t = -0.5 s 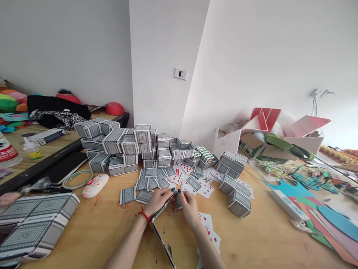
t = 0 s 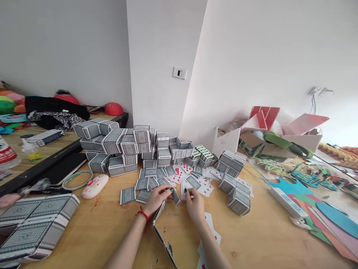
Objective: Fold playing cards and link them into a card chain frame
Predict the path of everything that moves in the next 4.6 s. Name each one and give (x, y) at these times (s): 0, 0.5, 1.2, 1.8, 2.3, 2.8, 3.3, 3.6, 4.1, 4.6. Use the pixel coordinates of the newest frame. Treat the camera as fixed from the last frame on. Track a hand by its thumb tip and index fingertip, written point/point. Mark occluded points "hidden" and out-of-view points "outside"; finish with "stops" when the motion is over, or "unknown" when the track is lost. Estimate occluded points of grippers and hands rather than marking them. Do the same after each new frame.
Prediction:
chain of linked folded playing cards: (160, 236) (159, 233) (159, 232) (157, 222) (156, 220) (155, 222) (158, 225) (161, 227) (162, 230) (165, 229)
folded gray-backed playing card: (183, 191) (186, 191) (186, 196) (181, 190) (181, 191) (178, 194) (181, 195) (181, 196) (179, 197) (178, 196)
black-suit playing card: (193, 182) (189, 183) (188, 188) (187, 186) stops
left hand: (172, 190)/(176, 189) (168, 186)/(171, 186) (167, 184)/(170, 185) (163, 182)/(164, 182) (161, 181)/(162, 182) (164, 183)/(166, 185) (168, 186)/(172, 186) (169, 187)/(174, 186) (169, 187)/(174, 189) (168, 186)/(173, 186)
right hand: (187, 190)/(184, 194) (186, 195)/(192, 188) (190, 201)/(195, 188) (186, 195)/(186, 196) (189, 194)/(186, 195) (187, 196)/(181, 194) (188, 195)/(182, 195) (188, 196)/(182, 195) (188, 196)/(182, 196) (186, 197)/(180, 196)

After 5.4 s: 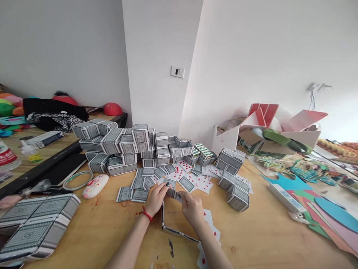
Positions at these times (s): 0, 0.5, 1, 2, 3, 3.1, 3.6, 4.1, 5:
chain of linked folded playing cards: (164, 227) (164, 227) (166, 229) (155, 227) (174, 234) (174, 234) (173, 236) (164, 239) (165, 219)
folded gray-backed playing card: (177, 197) (178, 195) (178, 194) (174, 194) (174, 196) (174, 196) (175, 199) (172, 193) (173, 186)
left hand: (169, 186)/(174, 187) (168, 185)/(172, 187) (172, 187)/(177, 188) (167, 184)/(173, 185) (177, 197)/(178, 196) (177, 197)/(179, 197) (176, 192)/(181, 192) (170, 189)/(175, 185) (156, 179)/(159, 176)
right hand: (184, 196)/(178, 195) (183, 196)/(178, 195) (183, 194)/(178, 195) (178, 199)/(178, 196) (176, 200)/(173, 205) (176, 200)/(174, 206) (177, 195)/(176, 204) (177, 195)/(171, 197) (174, 189)/(174, 181)

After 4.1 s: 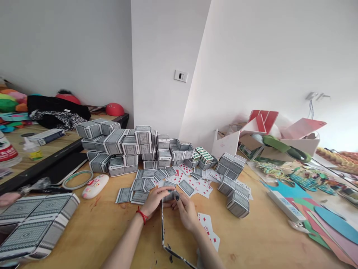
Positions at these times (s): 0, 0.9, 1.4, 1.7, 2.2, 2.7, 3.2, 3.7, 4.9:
chain of linked folded playing cards: (164, 244) (164, 223) (165, 227) (164, 229) (163, 230) (161, 232) (161, 234) (161, 235) (161, 238)
folded gray-backed playing card: (173, 197) (173, 189) (178, 193) (179, 196) (179, 196) (177, 197) (177, 196) (178, 195) (175, 192)
left hand: (170, 192)/(176, 188) (157, 181)/(160, 178) (161, 184)/(164, 181) (161, 183)/(164, 182) (163, 184)/(166, 185) (164, 184)/(167, 183) (166, 185)/(170, 185) (167, 186)/(170, 188) (168, 188)/(171, 190)
right hand: (177, 198)/(171, 200) (174, 192)/(174, 184) (181, 195)/(179, 194) (178, 197)/(179, 200) (179, 198)/(177, 198) (177, 200)/(174, 197) (178, 199)/(175, 195) (178, 199)/(176, 193) (179, 198)/(174, 190)

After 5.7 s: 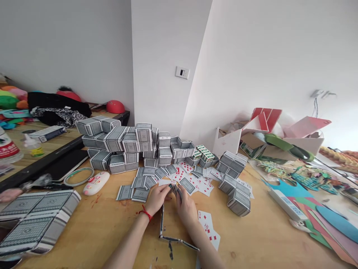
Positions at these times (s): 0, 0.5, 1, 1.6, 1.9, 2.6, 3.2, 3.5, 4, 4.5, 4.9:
chain of linked folded playing cards: (161, 236) (160, 238) (163, 231) (163, 232) (162, 231) (164, 225) (165, 225) (165, 226) (164, 227) stops
folded gray-backed playing card: (176, 191) (177, 191) (173, 193) (168, 199) (168, 199) (168, 192) (168, 194) (168, 192) (168, 189) (169, 189) (169, 192)
black-suit playing card: (187, 185) (187, 185) (187, 185) (187, 185) (186, 184) (188, 192) (184, 195) (185, 199) (182, 199) (179, 198) (176, 200)
left hand: (170, 188)/(175, 189) (172, 188)/(176, 187) (165, 184)/(171, 181) (165, 189)/(170, 189) (166, 190)/(170, 190) (161, 185)/(166, 183) (160, 187)/(168, 185) (160, 186)/(167, 184) (160, 186)/(167, 183) (161, 186)/(167, 183) (163, 188)/(168, 186)
right hand: (178, 195)/(177, 187) (178, 195)/(180, 183) (177, 199)/(172, 197) (175, 198)/(172, 198) (185, 186)/(187, 180) (189, 189)/(186, 190) (187, 197)/(188, 195) (188, 199)/(192, 204) (186, 201)/(187, 206) (186, 201)/(183, 207) (181, 199)/(179, 207)

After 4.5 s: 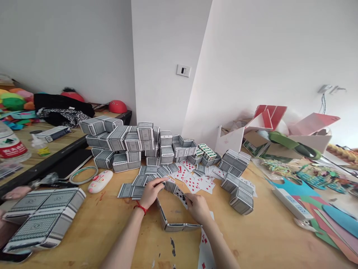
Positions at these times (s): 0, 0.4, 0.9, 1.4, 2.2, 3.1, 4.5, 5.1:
black-suit playing card: (181, 197) (178, 198) (178, 196) (179, 194) (175, 184) (175, 188) (174, 193) (175, 195)
folded gray-backed playing card: hidden (172, 168) (172, 168) (172, 168) (172, 168) (172, 168) (171, 169) (162, 173)
left hand: (163, 185)/(169, 181) (165, 186)/(170, 184) (166, 186)/(170, 184) (166, 186)/(170, 185) (170, 188)/(172, 188) (167, 186)/(171, 186) (165, 181)/(170, 185) (164, 179)/(171, 187)
right hand: (188, 199)/(185, 205) (183, 197)/(181, 205) (181, 197)/(177, 201) (179, 193)/(180, 187) (177, 190)/(173, 187) (178, 189)/(177, 193) (173, 173)/(171, 172) (163, 178)/(167, 172)

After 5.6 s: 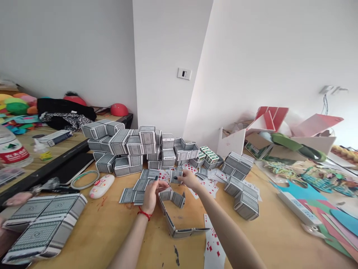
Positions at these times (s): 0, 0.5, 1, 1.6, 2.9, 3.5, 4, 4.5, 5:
chain of linked folded playing cards: (173, 231) (173, 232) (174, 229) (169, 227) (170, 230) (169, 230) (155, 238) stops
black-suit playing card: (179, 200) (179, 199) (179, 199) (179, 199) (179, 198) (181, 194) (182, 192) stops
folded gray-backed playing card: (176, 176) (192, 188) (194, 188) (192, 188) (186, 193) (193, 187) stops
left hand: (158, 180)/(169, 185) (167, 187)/(170, 186) (184, 198)/(184, 200) (157, 178)/(159, 173) (179, 186)/(178, 195) (178, 193)/(179, 195) (178, 191)/(180, 193) stops
right hand: (176, 178)/(177, 179) (194, 189)/(193, 186) (196, 189)/(196, 186) (196, 188)/(196, 184) (194, 193)/(189, 185) (197, 188)/(193, 183) stops

